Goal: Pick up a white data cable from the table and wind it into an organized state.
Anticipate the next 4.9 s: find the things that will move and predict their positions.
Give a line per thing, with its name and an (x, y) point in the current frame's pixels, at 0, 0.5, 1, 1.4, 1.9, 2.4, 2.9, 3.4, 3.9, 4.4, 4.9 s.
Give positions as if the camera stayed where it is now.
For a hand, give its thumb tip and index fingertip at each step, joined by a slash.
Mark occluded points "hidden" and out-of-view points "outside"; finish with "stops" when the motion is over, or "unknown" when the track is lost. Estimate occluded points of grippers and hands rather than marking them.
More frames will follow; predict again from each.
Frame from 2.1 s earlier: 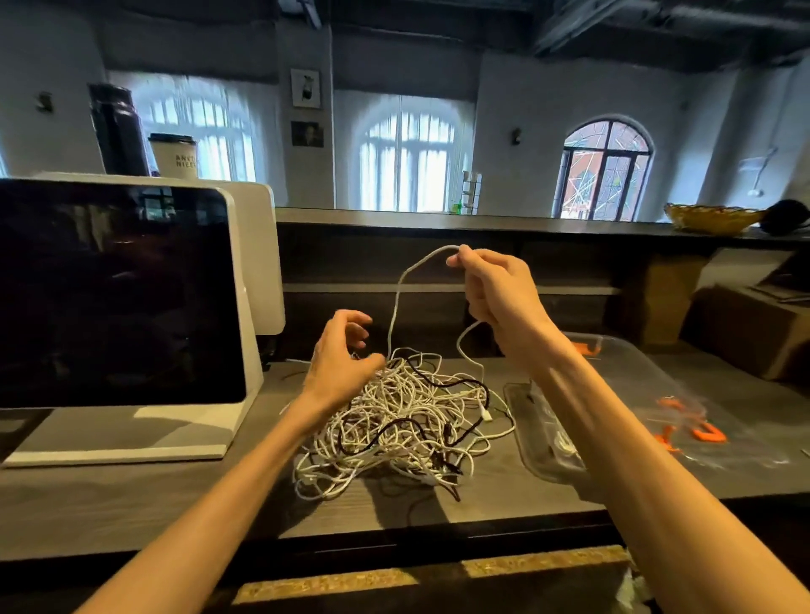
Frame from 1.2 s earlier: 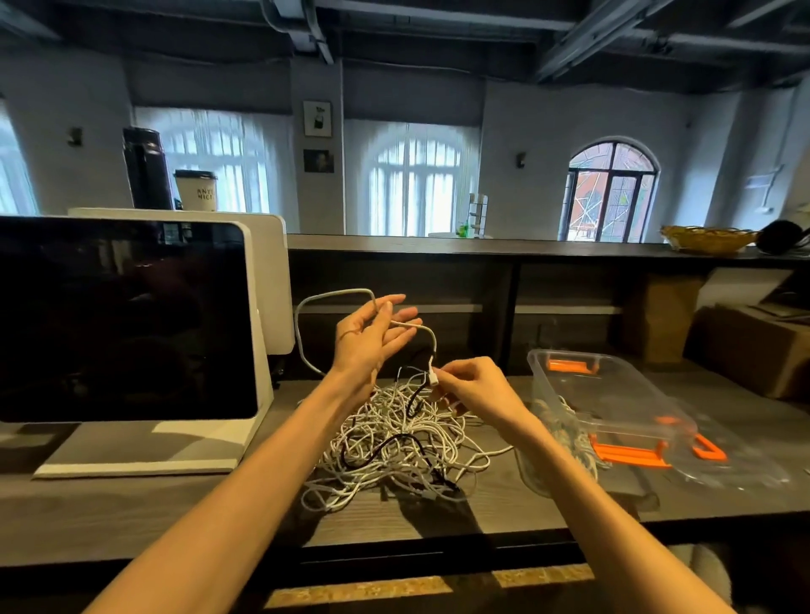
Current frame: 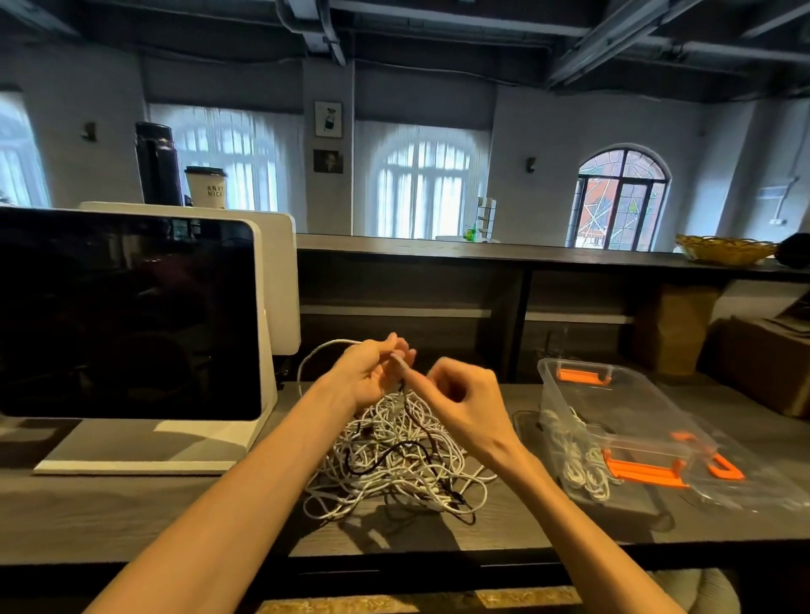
white data cable: (390, 356) (395, 349) (379, 324) (374, 317) (363, 347) (380, 354) (402, 320) (378, 311) (352, 332) (387, 361) (384, 373)
left hand: (401, 338)/(410, 343) (418, 381)/(427, 386) (383, 335)/(395, 340) (363, 292)/(402, 301) (360, 294)/(376, 293) (396, 283)/(423, 373) (389, 298)/(375, 349) (366, 283)/(397, 320) (373, 275)/(376, 330) (388, 315)/(378, 402) (402, 339)/(387, 399)
right hand: (409, 370)/(424, 396) (413, 375)/(404, 342) (418, 346)/(414, 349) (394, 351)/(386, 355) (395, 356)/(405, 363) (393, 331)/(398, 327) (435, 315)/(426, 343) (402, 331)/(400, 339) (375, 385)/(361, 378) (365, 354)/(371, 343) (390, 337)/(388, 341)

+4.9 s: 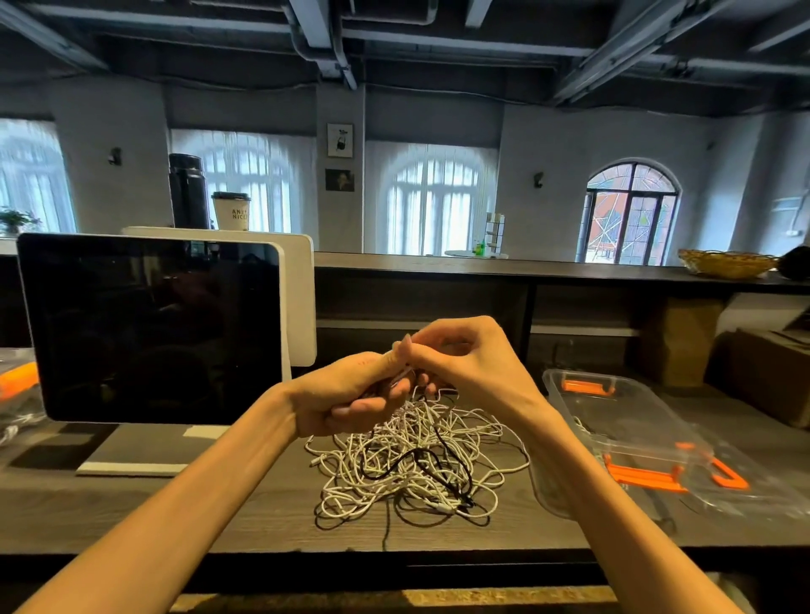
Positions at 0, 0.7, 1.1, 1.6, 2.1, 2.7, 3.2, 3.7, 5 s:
white data cable: (396, 377) (405, 331) (391, 320) (369, 330) (379, 337) (386, 370) (398, 370) (399, 326) (411, 390)
left hand: (412, 347)/(399, 401) (401, 306)/(378, 355) (416, 304)/(400, 358) (368, 285)/(385, 307) (407, 303)/(413, 329) (387, 295)/(417, 386) (410, 335)/(433, 381) (396, 310)/(429, 346) (413, 329)/(391, 407)
right hand: (401, 346)/(400, 349) (420, 342)/(416, 343) (414, 336)/(423, 355) (414, 364)/(415, 358) (370, 393)/(365, 387) (383, 346)/(403, 338) (419, 348)/(412, 348) (427, 336)/(429, 344) (361, 405)/(376, 392)

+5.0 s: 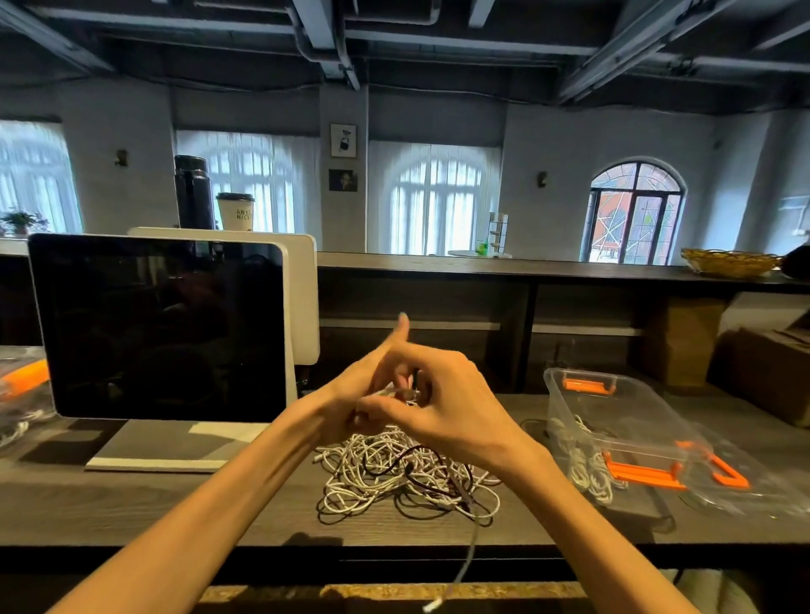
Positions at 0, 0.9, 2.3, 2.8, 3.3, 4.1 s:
white data cable: (411, 386) (422, 387) (433, 336) (442, 386) (425, 340) (414, 354)
left hand: (414, 327)/(391, 404) (453, 428)/(474, 400) (442, 386)/(435, 382) (429, 406)/(426, 407) (418, 365)/(415, 374) (441, 376)/(409, 399)
right hand: (362, 401)/(377, 388) (408, 382)/(421, 384) (442, 350)/(439, 366) (428, 381)/(427, 371) (443, 373)/(428, 371) (437, 373)/(422, 383)

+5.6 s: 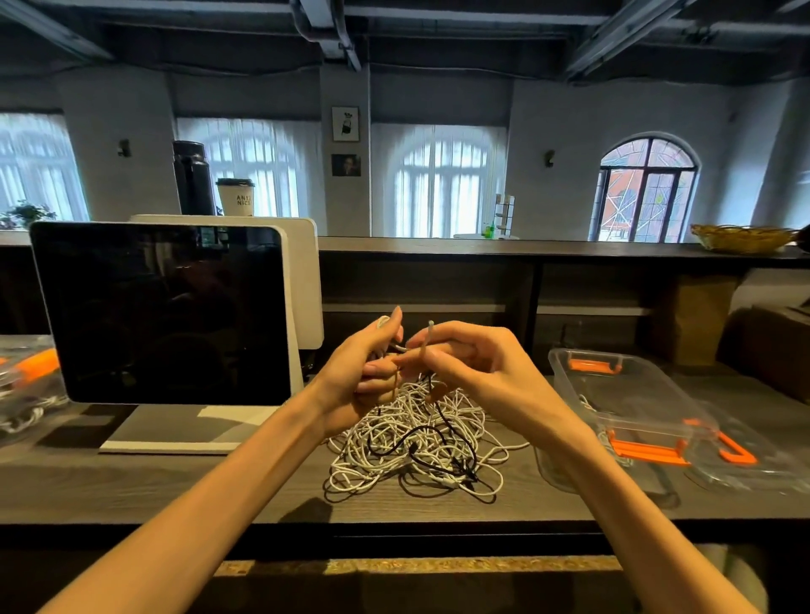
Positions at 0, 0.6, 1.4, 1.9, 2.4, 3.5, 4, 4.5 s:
white data cable: (396, 347) (393, 345) (420, 354) (422, 389) (395, 356) (427, 369) (434, 366) (454, 365)
left hand: (401, 313)/(409, 337) (391, 306)/(414, 353) (426, 346)/(426, 372) (420, 408)/(415, 410) (409, 330)/(421, 338) (442, 349)/(434, 334) (445, 351)/(435, 335) (465, 350)/(451, 338)
right hand: (427, 353)/(411, 342) (407, 339)/(407, 372) (426, 333)/(413, 347) (433, 326)/(431, 333) (426, 355)/(421, 353) (456, 377)/(439, 368) (450, 371)/(457, 363) (467, 361)/(467, 358)

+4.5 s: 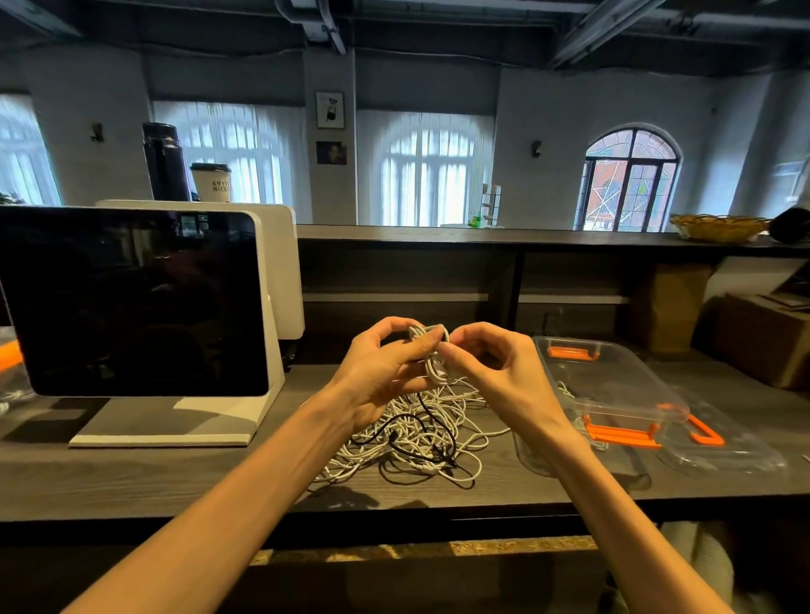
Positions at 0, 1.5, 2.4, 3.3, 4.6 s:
white data cable: (430, 352) (478, 364) (490, 367) (479, 363) (462, 357)
left hand: (441, 336)/(429, 325) (493, 359)/(488, 337) (503, 364)/(509, 358) (494, 357)/(502, 362) (478, 366)/(476, 345)
right hand: (443, 348)/(443, 345) (502, 353)/(492, 357) (512, 377)/(511, 372) (496, 370)/(496, 372) (471, 379)/(483, 355)

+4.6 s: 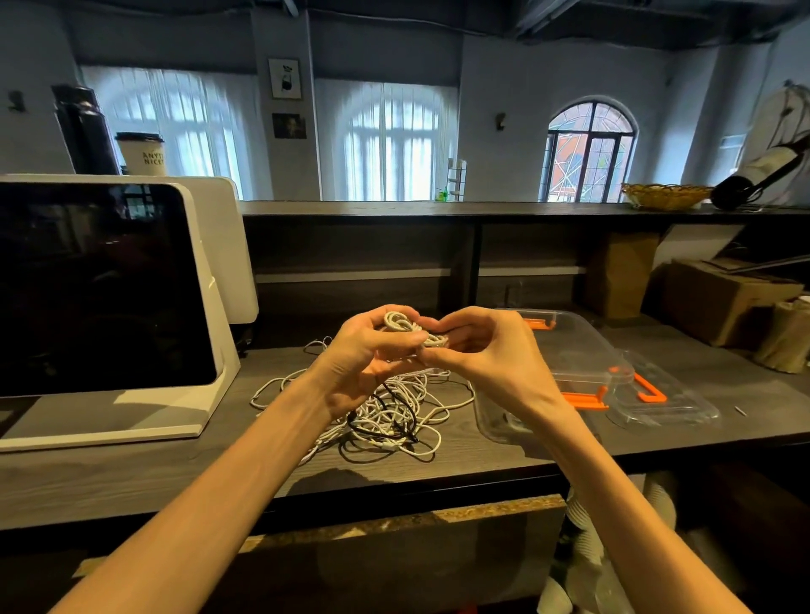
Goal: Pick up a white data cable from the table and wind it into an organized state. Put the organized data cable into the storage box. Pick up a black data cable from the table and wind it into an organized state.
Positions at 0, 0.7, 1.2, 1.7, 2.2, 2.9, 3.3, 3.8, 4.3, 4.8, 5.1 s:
white data cable: (414, 332) (399, 332) (435, 318) (513, 305) (559, 386) (521, 381) stops
black data cable: (386, 418) (386, 418) (386, 418) (386, 418) (386, 418) (386, 418) (386, 418) (386, 418) (340, 385) (309, 385) (311, 378)
left hand: (425, 339)/(424, 318) (389, 324)/(401, 303) (428, 314)/(434, 293) (534, 296)/(527, 273) (505, 321)/(512, 312) (454, 317)/(462, 310) (362, 445)/(373, 406) (352, 418)/(353, 397) (324, 399)/(327, 381) (297, 246)/(292, 269) (268, 221)/(307, 215)
right hand: (419, 353)/(432, 328) (428, 318)/(440, 301) (467, 297)/(459, 298) (529, 297)/(524, 294) (559, 374)/(555, 370) (472, 307)/(483, 312) (392, 463)/(403, 432) (388, 411)/(392, 416) (375, 352)/(363, 367) (321, 269)/(322, 294) (296, 315)/(297, 321)

